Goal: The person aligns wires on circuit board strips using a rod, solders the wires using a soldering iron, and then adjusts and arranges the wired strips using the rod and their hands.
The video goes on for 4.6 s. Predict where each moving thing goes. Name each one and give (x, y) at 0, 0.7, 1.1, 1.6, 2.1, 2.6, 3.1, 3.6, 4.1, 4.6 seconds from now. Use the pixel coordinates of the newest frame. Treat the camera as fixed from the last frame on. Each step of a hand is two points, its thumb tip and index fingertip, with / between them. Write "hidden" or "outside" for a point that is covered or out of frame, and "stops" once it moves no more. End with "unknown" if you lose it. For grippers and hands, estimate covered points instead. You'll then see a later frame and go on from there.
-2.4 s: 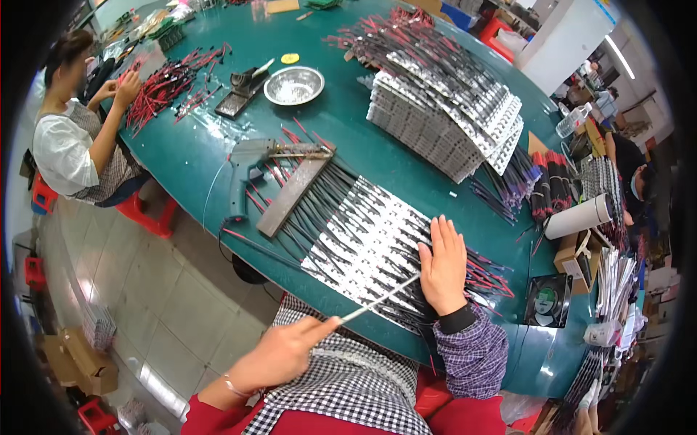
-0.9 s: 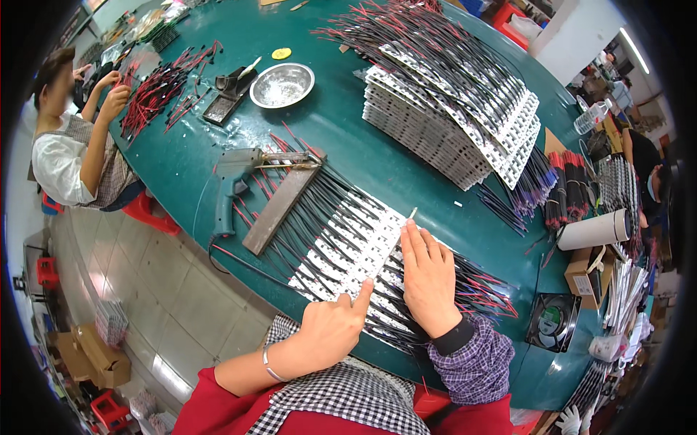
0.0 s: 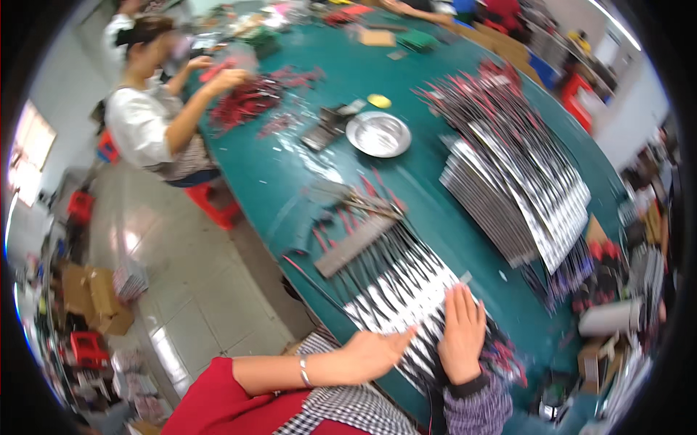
thin white rod: (428, 314) (421, 320) (418, 319) (381, 278) (376, 270) stops
teal soldering gun: (321, 198) (321, 198) (321, 198) (321, 198) (321, 198) (321, 198) (325, 195) (277, 209) (390, 301) (413, 295)
bunch of black wires with purple tips: hidden hidden hidden hidden (533, 277) (537, 308) (529, 298) (460, 305) (457, 304) (454, 305)
left hand: (387, 352)/(416, 324) (376, 357)/(404, 332) (370, 361)/(405, 335) (342, 319)/(367, 300) (332, 292)/(342, 272) (285, 237)/(289, 218) (312, 221)/(299, 202) (275, 253)/(264, 222) (370, 340)/(373, 316) (393, 326)/(397, 305)
right hand: (452, 327)/(451, 294) (443, 329)/(440, 297) (441, 332)/(437, 298) (485, 365)/(508, 337) (536, 292)/(539, 283) (541, 317)/(543, 312) (496, 306)/(501, 297) (463, 306)/(465, 289) (460, 307)/(460, 286) (457, 307)/(457, 289)

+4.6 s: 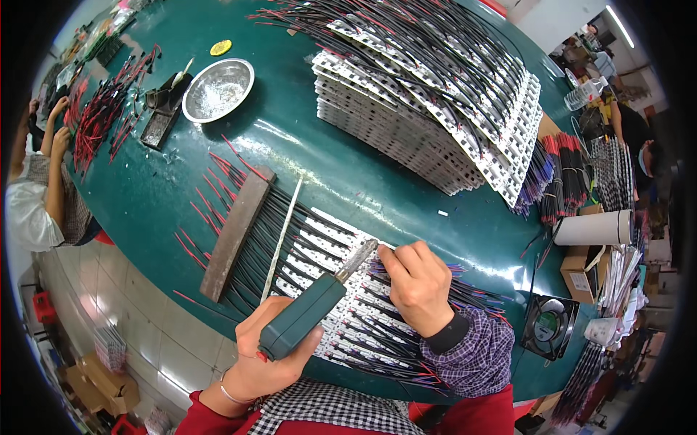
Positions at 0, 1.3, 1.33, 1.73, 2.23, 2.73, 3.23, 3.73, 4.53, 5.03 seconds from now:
teal soldering gun: (316, 302) (310, 305) (310, 305) (317, 303) (297, 309) (265, 328) (293, 316) (310, 311) (314, 311) (295, 317)
bunch of black wires with purple tips: (388, 270) (385, 270) (385, 270) (384, 271) (381, 270) (390, 285) (381, 284) (377, 283) stops
left hand: (316, 334)/(309, 307) (308, 331)/(302, 317) (309, 332)/(304, 317) (313, 331)/(308, 314) (298, 340)/(287, 324) (280, 358)/(268, 329) (299, 347)/(291, 323) (309, 339)/(302, 323) (309, 338)/(306, 319) (299, 342)/(292, 324)
right hand: (393, 269)/(384, 249) (391, 269)/(385, 249) (391, 269)/(385, 249) (389, 270)/(384, 251) (387, 270)/(383, 253) (399, 281)/(390, 247) (390, 283)/(381, 256) stops

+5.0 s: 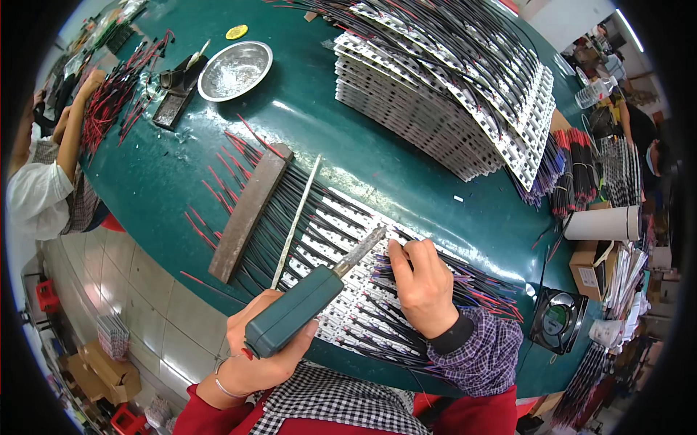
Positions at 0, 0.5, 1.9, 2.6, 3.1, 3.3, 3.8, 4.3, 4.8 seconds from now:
teal soldering gun: (311, 296) (324, 294) (302, 302) (322, 305) (301, 309) (309, 310) (319, 311) (320, 308) (293, 317)
bunch of black wires with purple tips: (389, 268) (392, 271) (394, 283) (389, 285) (391, 283) (391, 282) (392, 282) (385, 283) (383, 286)
left hand: (311, 326)/(305, 306) (321, 324)/(314, 310) (304, 333)/(295, 313) (315, 331)/(312, 316) (305, 335)/(298, 319) (308, 337)/(302, 320) (312, 335)/(309, 318) (310, 335)/(307, 319) (297, 345)/(290, 329)
right hand: (400, 267)/(396, 242) (400, 266)/(395, 245) (403, 275)/(393, 244) (397, 279)/(390, 255) unknown

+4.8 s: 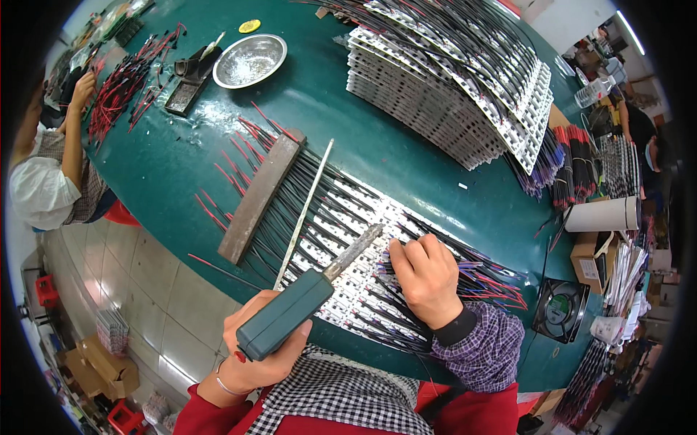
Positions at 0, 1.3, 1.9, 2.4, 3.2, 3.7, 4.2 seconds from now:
teal soldering gun: (302, 298) (312, 298) (322, 299) (311, 302) (323, 301) (313, 305) (320, 307)

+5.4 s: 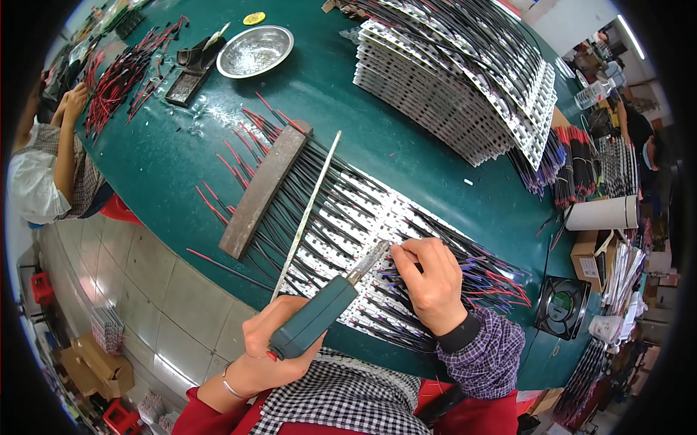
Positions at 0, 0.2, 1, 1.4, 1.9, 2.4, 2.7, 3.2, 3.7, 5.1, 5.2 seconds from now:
teal soldering gun: (328, 302) (329, 302) (301, 307) (294, 306) (292, 305) (304, 309) (317, 314) (321, 312) (303, 314) (284, 321) (281, 319)
bunch of black wires with purple tips: (397, 276) (395, 277) (400, 283) (400, 282) (395, 287) (397, 284) (395, 284) (393, 284) (394, 284) (408, 292) (411, 289)
left hand: (321, 329)/(316, 307) (322, 329)/(318, 307) (307, 336)/(299, 316) (302, 334)/(295, 313) (301, 332)/(295, 312) (307, 337)/(298, 318) (314, 340)/(307, 322) (313, 341)/(305, 325) (304, 337)/(301, 316) (292, 350)/(283, 327) (292, 349)/(284, 326)
right hand: (402, 268)/(398, 250) (401, 268)/(398, 250) (404, 273)/(401, 252) (411, 272)/(400, 235) (401, 282)/(394, 260) (403, 280)/(395, 258) (401, 281)/(393, 259) (398, 278)/(393, 259) (398, 278)/(393, 259) (416, 287)/(397, 264) (420, 289)/(404, 262)

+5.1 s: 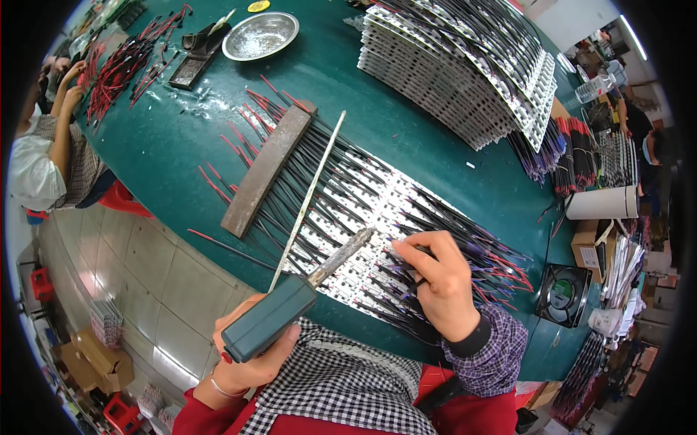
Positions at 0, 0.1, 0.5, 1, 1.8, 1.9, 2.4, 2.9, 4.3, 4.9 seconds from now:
teal soldering gun: (285, 302) (282, 300) (318, 298) (324, 297) (290, 300) (287, 300) (302, 304) (313, 306) (319, 306) (310, 310)
bunch of black wires with purple tips: (412, 273) (414, 269) (392, 269) (387, 269) (396, 268) (404, 272) (393, 277) (388, 281) stops
left hand: (293, 332)/(285, 309) (293, 331)/(285, 308) (312, 324)/(309, 302) (315, 322)/(310, 303) (300, 329)/(291, 307) (298, 329)/(291, 307) (306, 331)/(300, 310) (312, 333)/(303, 315) (312, 327)/(306, 313) (305, 329)/(303, 313)
right hand: (419, 268)/(401, 244) (424, 270)/(407, 241) (401, 265)/(396, 240) (397, 265)/(394, 239) (409, 274)/(394, 231) (415, 273)/(401, 230) (410, 278)/(391, 246) (397, 277)/(389, 251) stops

